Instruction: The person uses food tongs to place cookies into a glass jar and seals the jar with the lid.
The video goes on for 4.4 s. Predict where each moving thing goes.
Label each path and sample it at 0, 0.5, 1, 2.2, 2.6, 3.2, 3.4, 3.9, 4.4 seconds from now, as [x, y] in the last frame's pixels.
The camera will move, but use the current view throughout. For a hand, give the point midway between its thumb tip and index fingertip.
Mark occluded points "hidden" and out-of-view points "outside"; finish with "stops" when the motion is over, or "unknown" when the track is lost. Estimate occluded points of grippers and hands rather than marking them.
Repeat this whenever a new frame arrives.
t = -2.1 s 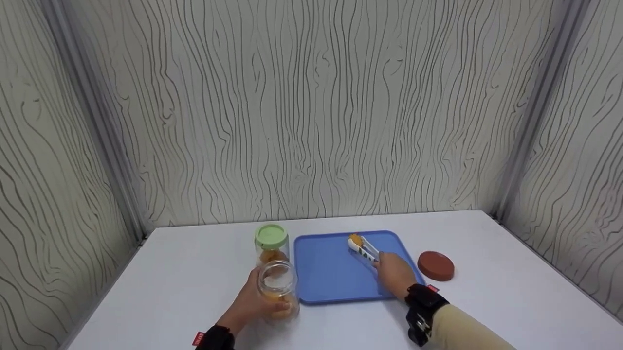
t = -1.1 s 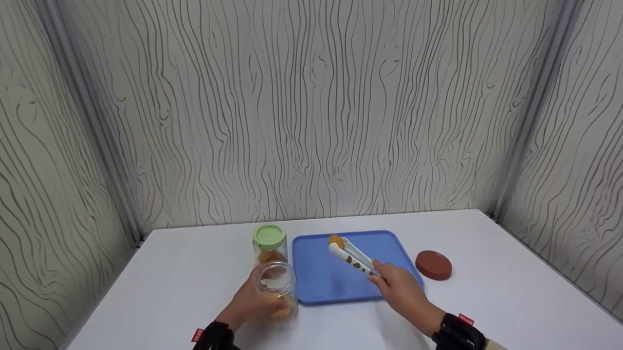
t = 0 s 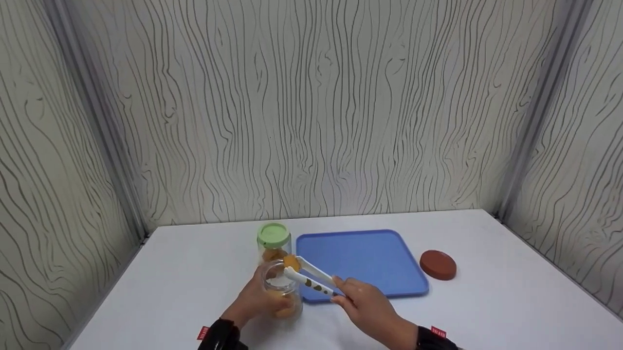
white and metal food tongs: [337, 290] [331, 290] [325, 288] [343, 284] [354, 284] [361, 283] [364, 283] [373, 280] [381, 280]
orange cookie: [292, 262] [286, 262] [279, 261] [288, 278] stops
right hand: [339, 295] [333, 295] [326, 293] [343, 287] [354, 286] [363, 286] [365, 285] [374, 285] [382, 285]

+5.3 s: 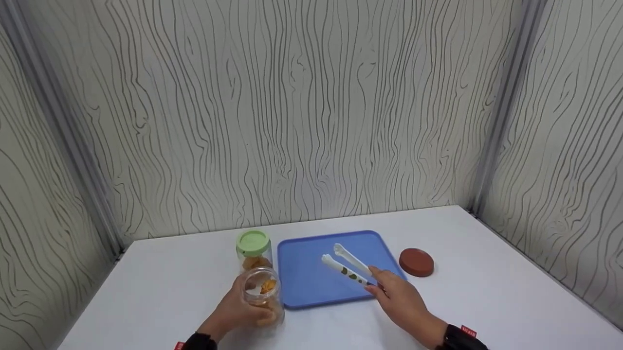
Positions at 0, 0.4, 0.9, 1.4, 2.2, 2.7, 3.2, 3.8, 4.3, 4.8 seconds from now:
white and metal food tongs: [372, 281] [380, 280] [388, 281] [396, 281] [406, 284] [412, 285] [416, 286] stops
right hand: [373, 286] [382, 286] [390, 287] [398, 287] [410, 290] [415, 291] [419, 292] [420, 296] stops

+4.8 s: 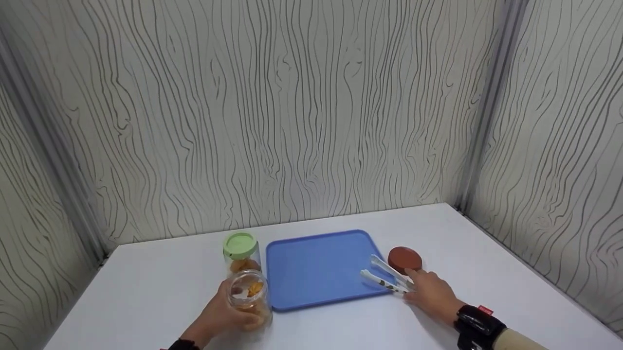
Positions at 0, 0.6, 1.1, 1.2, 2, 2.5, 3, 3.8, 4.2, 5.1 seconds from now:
red-brown jar lid: [405, 261] [405, 261] [404, 260] [404, 260] [403, 259] [404, 259] [408, 254] [385, 253] [370, 258] [329, 269]
right hand: [412, 293] [414, 277] [410, 269] [410, 268] [404, 267] [408, 265] [411, 261] [389, 261] [373, 267] [332, 279]

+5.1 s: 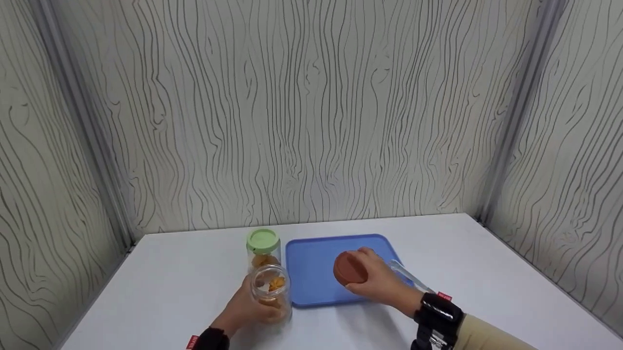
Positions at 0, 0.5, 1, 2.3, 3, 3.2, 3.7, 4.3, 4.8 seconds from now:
red-brown jar lid: [350, 268] [338, 271] [324, 273] [284, 279] [267, 277] stops
right hand: [352, 279] [341, 282] [328, 285] [286, 293] [267, 294] stops

